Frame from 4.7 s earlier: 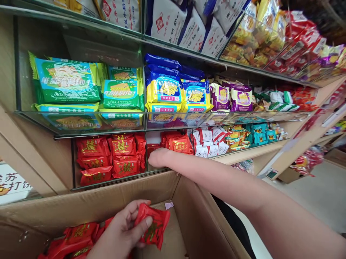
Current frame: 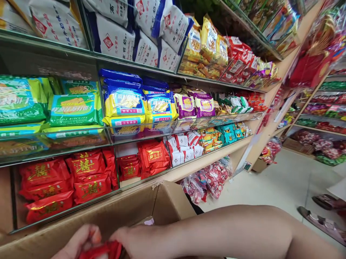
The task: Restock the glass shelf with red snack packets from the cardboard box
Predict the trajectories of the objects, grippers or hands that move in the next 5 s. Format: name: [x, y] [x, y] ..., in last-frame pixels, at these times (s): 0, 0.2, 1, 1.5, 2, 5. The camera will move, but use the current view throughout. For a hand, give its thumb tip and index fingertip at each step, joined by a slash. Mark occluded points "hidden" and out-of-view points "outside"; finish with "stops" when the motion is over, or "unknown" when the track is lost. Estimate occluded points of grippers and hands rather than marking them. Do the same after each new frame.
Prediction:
red snack packet: hidden [98, 253] [111, 242] [117, 250] [117, 246] [122, 183]

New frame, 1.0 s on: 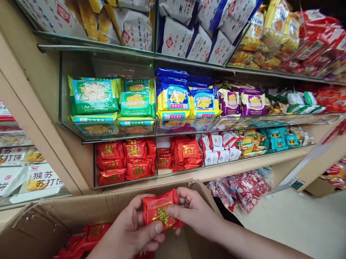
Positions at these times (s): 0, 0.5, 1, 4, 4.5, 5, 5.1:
red snack packet: [161, 212] [164, 220] [164, 217] [165, 167] stops
red snack packet: hidden hidden hidden [147, 247] [155, 245] [160, 213] [159, 215]
left hand: [167, 219]/[158, 200] [160, 229]/[159, 192] [160, 216]/[153, 188] outside outside/[153, 250] [161, 199]/[150, 200] [158, 200]/[149, 201]
right hand: [167, 210]/[166, 206] [171, 204]/[176, 217] [166, 237]/[164, 210] outside/[174, 247] [168, 255]/[168, 234] [164, 185]/[169, 195] [164, 183]/[170, 197]

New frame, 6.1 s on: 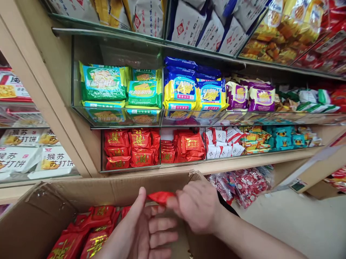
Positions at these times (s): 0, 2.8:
red snack packet: [161, 198] [170, 156]
left hand: [150, 190]/[167, 215] [167, 214]/[160, 209]
right hand: [176, 200]/[183, 208] [170, 195]/[171, 201]

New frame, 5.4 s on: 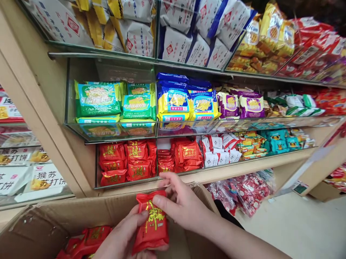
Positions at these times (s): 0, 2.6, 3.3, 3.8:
red snack packet: [152, 221] [166, 169] stops
red snack packet: hidden [162, 224] [161, 210] [159, 209]
left hand: [150, 209]/[156, 206] [159, 236]/[159, 221] [156, 214]/[153, 215] [150, 203]/[144, 198]
right hand: [157, 201]/[158, 182] [157, 229]/[150, 210] [168, 182]/[171, 195] [175, 184]/[171, 195]

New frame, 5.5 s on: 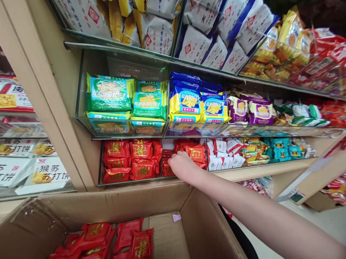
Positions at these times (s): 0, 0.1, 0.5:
right hand: [173, 166]/[172, 168] [173, 166]/[172, 168] [161, 245]/[166, 233]

